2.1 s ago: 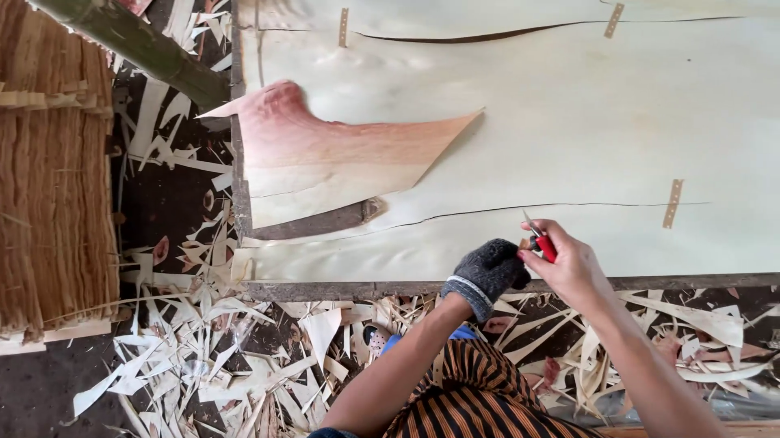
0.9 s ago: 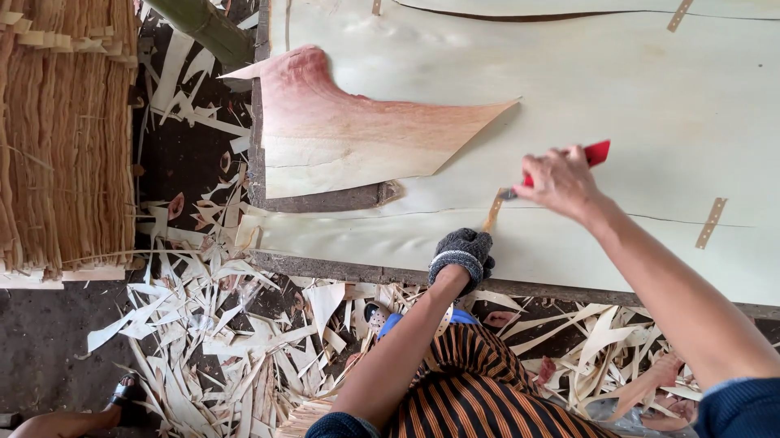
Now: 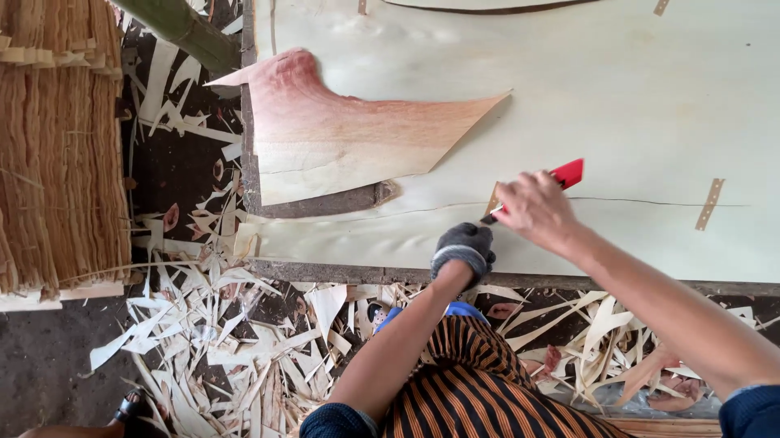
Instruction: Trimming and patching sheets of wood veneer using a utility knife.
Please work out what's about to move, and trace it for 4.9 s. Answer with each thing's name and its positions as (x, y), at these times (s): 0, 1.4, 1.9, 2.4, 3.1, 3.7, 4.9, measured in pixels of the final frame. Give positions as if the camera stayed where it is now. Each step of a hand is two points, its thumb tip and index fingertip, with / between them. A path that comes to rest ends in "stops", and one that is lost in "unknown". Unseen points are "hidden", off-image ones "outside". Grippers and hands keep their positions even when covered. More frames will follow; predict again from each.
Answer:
red utility knife: (540, 187) (561, 139) (499, 153) (504, 148) (568, 238) (564, 225) (561, 192)
pinkish veneer patch: (341, 137) (431, 72) (418, 53) (415, 12) (503, 117) (506, 114) (493, 119)
left hand: (488, 224)/(491, 239) (396, 149)/(400, 102) (394, 118)/(410, 84) (420, 108)/(453, 80) (461, 163)/(498, 153) (447, 158)/(487, 151) (444, 151)/(486, 142)
right hand: (496, 205)/(510, 187) (562, 105)/(567, 104) (509, 119)/(516, 119) (522, 100)/(530, 117) (576, 209)/(593, 226) (560, 201)/(574, 216) (554, 179)/(573, 193)

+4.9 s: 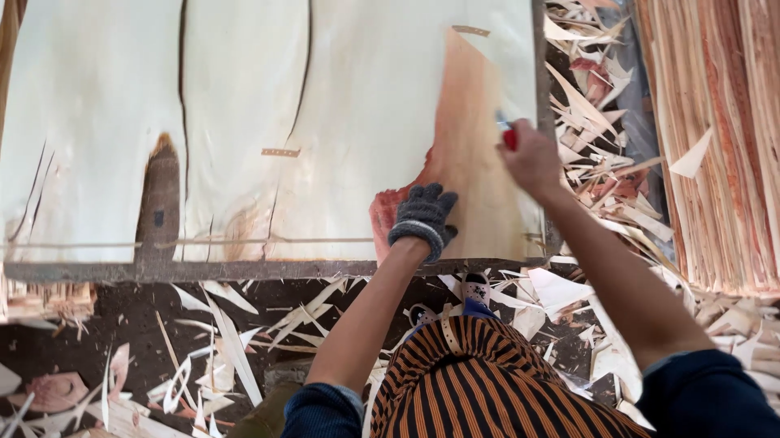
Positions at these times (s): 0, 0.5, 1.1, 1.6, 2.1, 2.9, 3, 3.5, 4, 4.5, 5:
red utility knife: (509, 139) (502, 159) (513, 168) (511, 170) (508, 175) (497, 164) (494, 164) (492, 164) (466, 151) (488, 167) (488, 174)
pinkish veneer patch: (469, 170) (464, 172) (467, 174) (464, 170) (461, 167) (453, 176) (453, 176) (452, 176) (440, 171) (448, 180) (447, 182)
left hand: (452, 233)/(451, 196) (451, 238)/(455, 189) (442, 229)/(466, 190) (462, 232)/(472, 185) (498, 232)/(483, 177) (480, 243)/(476, 186) (484, 242)/(477, 185) (485, 242)/(478, 185) (470, 229)/(458, 186) (483, 232)/(465, 182) (486, 236)/(471, 182)
right hand: (497, 143)/(511, 130) (493, 162)/(505, 153) (498, 178)/(514, 161) (496, 178)/(513, 163) (495, 180)/(512, 165) (485, 168)/(497, 157) (484, 167)/(496, 158) (482, 168)/(493, 158) (460, 161)/(469, 151) (473, 175)/(485, 161) (480, 181)/(491, 168)

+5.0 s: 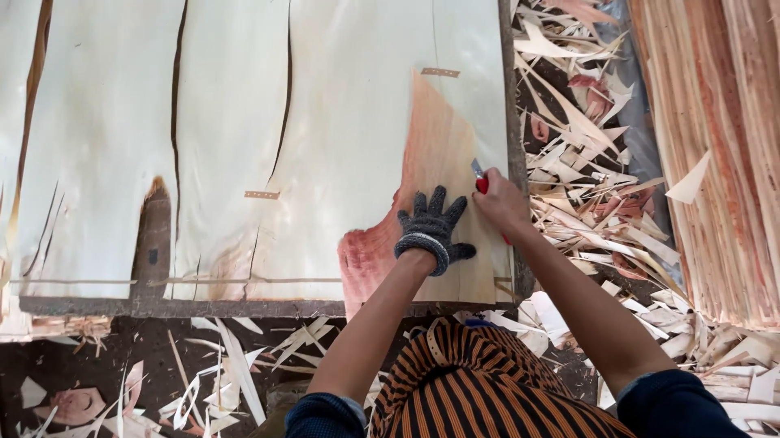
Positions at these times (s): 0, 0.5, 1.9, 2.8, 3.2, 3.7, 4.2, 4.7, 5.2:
red utility knife: (483, 185) (466, 198) (489, 178) (452, 151) (434, 139) (447, 145) (472, 168) (482, 199) (492, 236)
pinkish veneer patch: (439, 195) (450, 180) (433, 186) (379, 169) stops
left hand: (475, 252)/(462, 196) (472, 248)/(454, 196) (479, 243)/(465, 193) (470, 254)/(463, 195) (470, 251)/(464, 197) (470, 247)/(464, 192) (469, 233)/(461, 173) (472, 223)/(470, 168) (473, 221)/(476, 166)
right hand: (474, 192)/(487, 178) (454, 195)/(462, 180) (480, 186)/(493, 170) (445, 161)/(457, 147) (428, 145)/(441, 134) (442, 151)/(455, 145) (462, 170)/(480, 165) (476, 197)/(494, 206) (479, 233)/(502, 240)

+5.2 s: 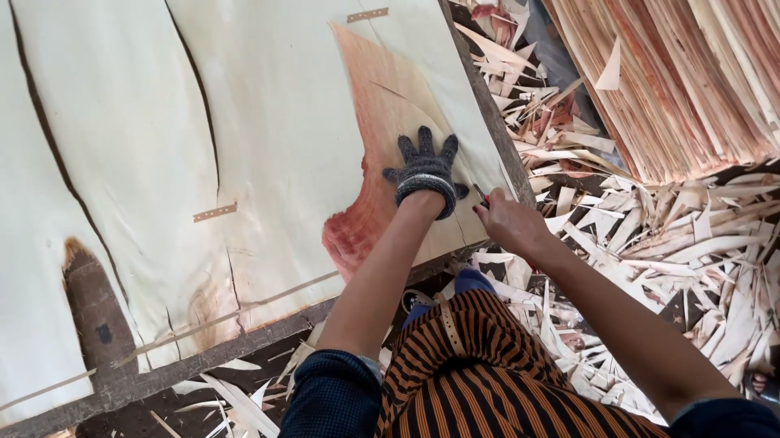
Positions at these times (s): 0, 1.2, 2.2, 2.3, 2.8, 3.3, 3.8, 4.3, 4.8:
red utility knife: (487, 202) (379, 139) (327, 268) (330, 260) (402, 223) (367, 165) (391, 275) (401, 293) (394, 276)
pinkish veneer patch: (402, 152) (421, 211) (428, 263) (428, 274) (440, 264) (429, 249) stops
left hand: (468, 192)/(451, 135) (473, 219)/(425, 177) (446, 204)/(408, 200) (444, 203)/(404, 197) (444, 190)/(401, 193) (441, 209)/(389, 207) (425, 210)/(401, 205) (463, 242)/(408, 231) (451, 250)/(408, 236)
right hand: (476, 202)/(497, 203) (389, 165)/(385, 137) (351, 264)/(334, 258) (347, 256)/(334, 255) (406, 223)/(391, 237) (378, 172)/(369, 160) (404, 278)/(381, 273) (409, 295)/(390, 287) (402, 277)/(382, 272)

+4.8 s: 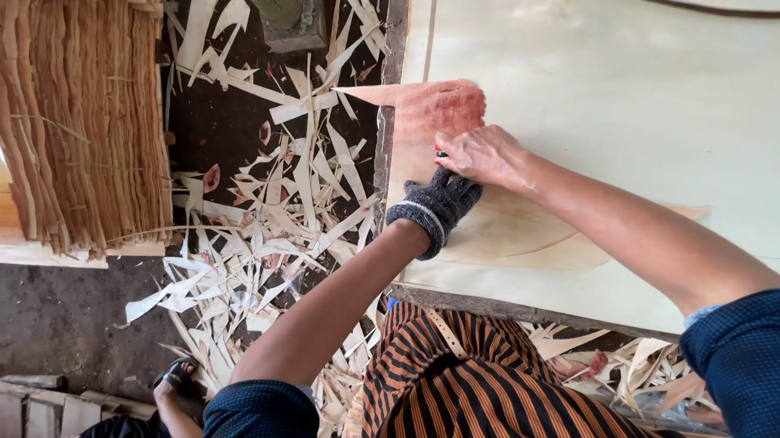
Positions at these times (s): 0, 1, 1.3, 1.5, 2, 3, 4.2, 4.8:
red utility knife: (442, 153) (506, 161) (502, 156) (512, 157) (531, 164) (569, 169) (600, 187) (580, 227)
left hand: (448, 218)/(478, 180) (432, 223)/(464, 172) (466, 226)/(460, 154) (462, 227)/(458, 156) (460, 228)/(483, 155) (481, 208)/(514, 162) (518, 220)/(543, 174) (521, 198)/(560, 164)
right hand: (439, 161)/(451, 142) (502, 173)/(517, 156) (500, 172)/(513, 153) (509, 168)/(524, 152) (532, 176)/(549, 162) (560, 184)/(578, 171) (595, 199)/(609, 187) (588, 186)/(580, 204)

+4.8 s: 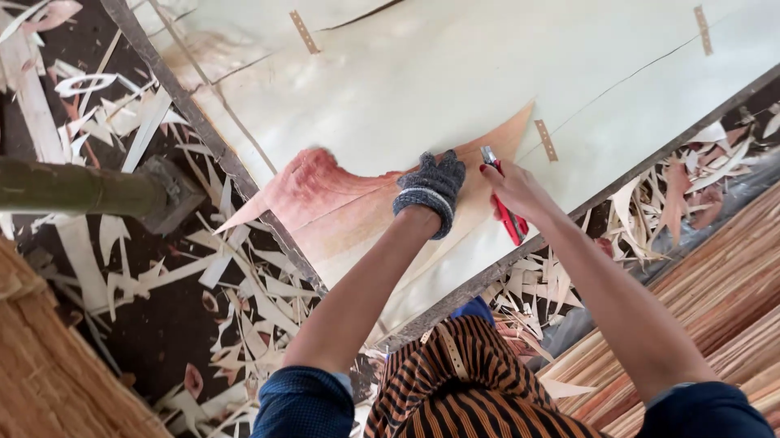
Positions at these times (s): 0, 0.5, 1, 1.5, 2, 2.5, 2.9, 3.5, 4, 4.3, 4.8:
red utility knife: (503, 201) (487, 209) (499, 235) (536, 173) (441, 228) (396, 339) (354, 333) (366, 327) (377, 274) (369, 262) (311, 244)
long perforated tape strip: (452, 353) (452, 353) (452, 353) (452, 353) (452, 353) (452, 353) (364, 381) (322, 290) (347, 256) (340, 228) (231, 294)
reddish knobbed veneer offcut: hidden hidden hidden (317, 176) (266, 228) hidden hidden hidden hidden hidden hidden
long tapered veneer offcut: hidden hidden hidden (507, 165) (424, 226) (189, 296) hidden hidden hidden hidden hidden
left hand: (447, 204)/(459, 163) (448, 213)/(463, 174) (447, 201)/(464, 163) (459, 195)/(464, 167) (386, 247)/(392, 217) (253, 336)/(254, 326) (344, 320)/(355, 339) (307, 336)/(305, 312) (311, 276)/(314, 249) (339, 249)/(348, 245) (286, 246)/(309, 208)
right hand: (487, 167)/(492, 183) (474, 170)/(483, 188) (479, 199)/(485, 211) (515, 156)/(523, 157) (424, 207)/(430, 200) (384, 358)/(397, 352) (342, 351)/(353, 344) (332, 325)/(340, 320) (347, 279)/(359, 260) (346, 261)/(355, 254) (282, 232)/(304, 214)

